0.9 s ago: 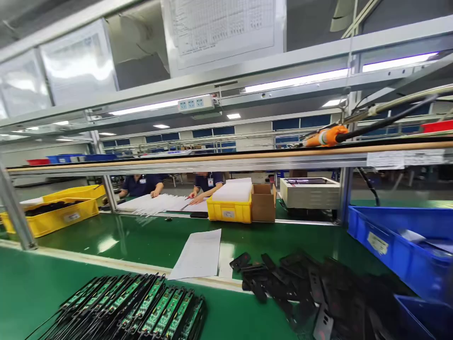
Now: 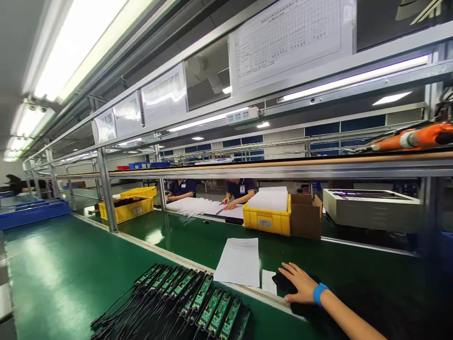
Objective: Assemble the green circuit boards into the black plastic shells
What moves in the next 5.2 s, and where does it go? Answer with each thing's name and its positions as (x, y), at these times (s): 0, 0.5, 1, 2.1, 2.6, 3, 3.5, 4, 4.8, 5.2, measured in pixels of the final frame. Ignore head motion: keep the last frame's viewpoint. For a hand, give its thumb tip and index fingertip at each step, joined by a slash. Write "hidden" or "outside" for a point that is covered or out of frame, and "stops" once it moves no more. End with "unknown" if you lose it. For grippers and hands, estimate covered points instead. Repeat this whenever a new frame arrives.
black plastic shell: hidden hidden hidden (271, 331) outside outside hidden hidden outside outside
right hand: (289, 304)/(280, 275) (288, 291)/(286, 283) (292, 279)/(298, 274) outside unknown

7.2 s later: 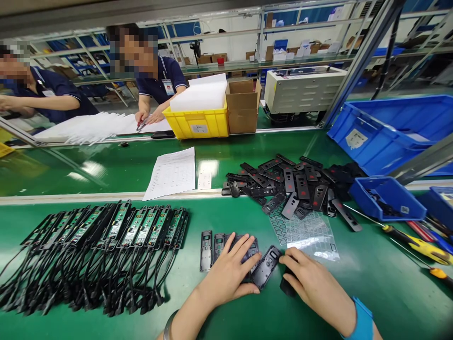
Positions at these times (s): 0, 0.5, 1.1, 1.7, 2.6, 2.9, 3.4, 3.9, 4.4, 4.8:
black plastic shell: (206, 250) (206, 250) (208, 252) (198, 258) (205, 258) (207, 258) (206, 258) (208, 264) stops
black plastic shell: (252, 255) (253, 264) (254, 262) (256, 275) (255, 276) (264, 274) (276, 270) stops
black plastic shell: (265, 267) (273, 269) (266, 265) (267, 270) (269, 278) (278, 277) (292, 274) stops
black plastic shell: hidden hidden hidden hidden hidden hidden hidden hidden (264, 205) (324, 282)
black plastic shell: hidden hidden hidden hidden hidden hidden hidden hidden (344, 208) (345, 232)
left hand: (260, 296)/(262, 256) (259, 299)/(261, 250) (245, 313)/(238, 238) (261, 326)/(255, 245) (235, 329)/(245, 251) (245, 327)/(250, 254) (245, 307)/(247, 253) (259, 231)/(263, 217) (265, 209)/(264, 202) (309, 261)/(322, 260)
right hand: (290, 271)/(279, 268) (283, 278)/(280, 284) (277, 279)/(267, 269) (261, 325)/(252, 252) (258, 310)/(246, 256) (258, 310)/(248, 255) (291, 235)/(272, 220) (303, 227)/(296, 230) (346, 225)/(338, 218) (361, 228)/(360, 221)

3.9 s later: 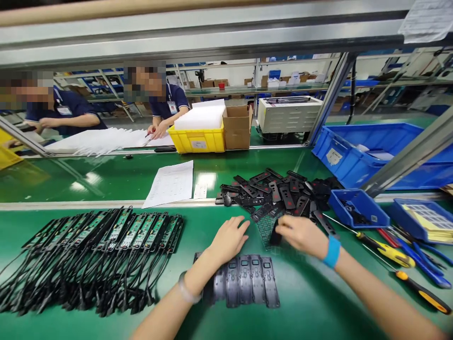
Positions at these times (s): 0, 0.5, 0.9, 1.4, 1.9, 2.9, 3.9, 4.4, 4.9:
black plastic shell: hidden (253, 214) (301, 282) (327, 299) (299, 291) stops
black plastic shell: hidden (321, 216) (324, 239) (318, 248) (316, 294) hidden (331, 311) (323, 303) (312, 293)
black plastic shell: hidden hidden hidden hidden hidden (337, 261) (326, 294) stops
black plastic shell: hidden hidden hidden hidden hidden (283, 198) (359, 280) (347, 303) (334, 292)
left hand: (247, 236)/(251, 224) (253, 217)/(253, 210) (289, 263)/(300, 262) outside/(324, 301) (294, 324)/(291, 266) (282, 195)/(290, 196) (351, 297)/(348, 265) (321, 332)/(314, 272) (308, 305)/(310, 270)
right hand: (284, 232)/(280, 236) (323, 232)/(318, 226) (337, 235)/(338, 229) (328, 246)/(322, 240) (323, 287)/(323, 292) (350, 281)/(332, 278) (380, 289)/(364, 275) (346, 308)/(342, 290) (375, 227)/(374, 224)

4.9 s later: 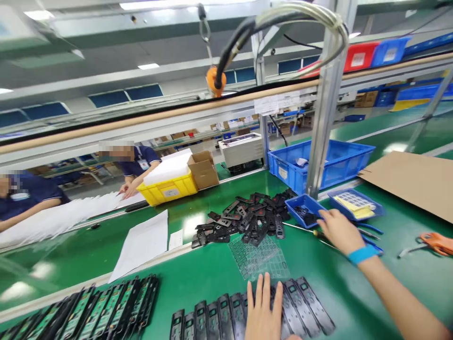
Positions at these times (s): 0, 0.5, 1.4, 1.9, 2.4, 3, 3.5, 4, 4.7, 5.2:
small blue plastic bin: (306, 211) (268, 225) (186, 256) (230, 216) (262, 212) (300, 208) stops
small black plastic button: hidden hidden hidden hidden hidden hidden (184, 278) (176, 331) stops
left hand: (292, 325)/(282, 284) (206, 292)/(201, 267) (198, 285)/(183, 265) (197, 280)/(186, 263) (214, 290)/(199, 257) (217, 286)/(223, 274) (184, 281)/(189, 278) (172, 338)/(179, 335) (174, 337)/(180, 334) (170, 315)/(175, 314)

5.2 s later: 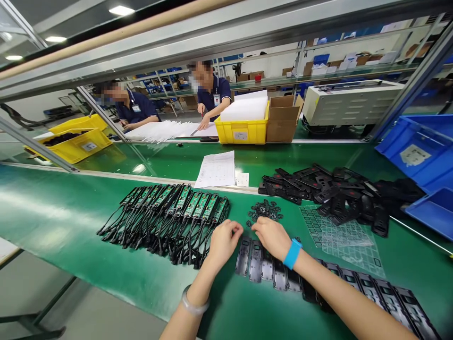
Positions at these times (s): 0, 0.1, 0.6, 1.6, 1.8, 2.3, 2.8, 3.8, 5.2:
left hand: (242, 231)/(244, 232) (244, 223)/(246, 223) (264, 247)/(269, 247) (274, 228)/(275, 228) (282, 239)/(285, 240) (291, 258)/(294, 261) (270, 225)/(272, 222) (277, 230)/(274, 225) (324, 279)/(321, 278)
right hand: (257, 233)/(253, 237) (255, 228)/(252, 231) (280, 240)/(276, 243) (298, 239)/(294, 238) (301, 242)/(299, 243) (318, 258)/(310, 256) (320, 259)/(311, 258) (307, 262)/(308, 272) (342, 276)/(338, 283)

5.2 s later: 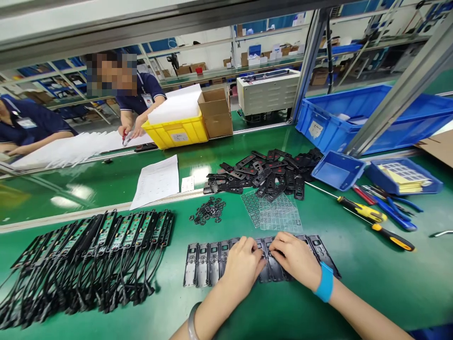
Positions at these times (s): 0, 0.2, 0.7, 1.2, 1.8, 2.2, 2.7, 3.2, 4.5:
left hand: (261, 257)/(260, 257) (259, 256)/(258, 259) (244, 246)/(244, 242) (215, 220)/(217, 222) (270, 239)/(281, 238) (285, 249)/(289, 250) (285, 252)/(281, 250) (216, 216)/(218, 212) (310, 246)/(314, 249)
right hand: (273, 248)/(272, 255) (275, 248)/(273, 255) (240, 216)/(238, 220) (237, 208)/(236, 210) (298, 247)/(295, 252) (294, 234)/(292, 240) (232, 210)/(233, 213) (240, 210)/(241, 213) (331, 243)/(327, 249)

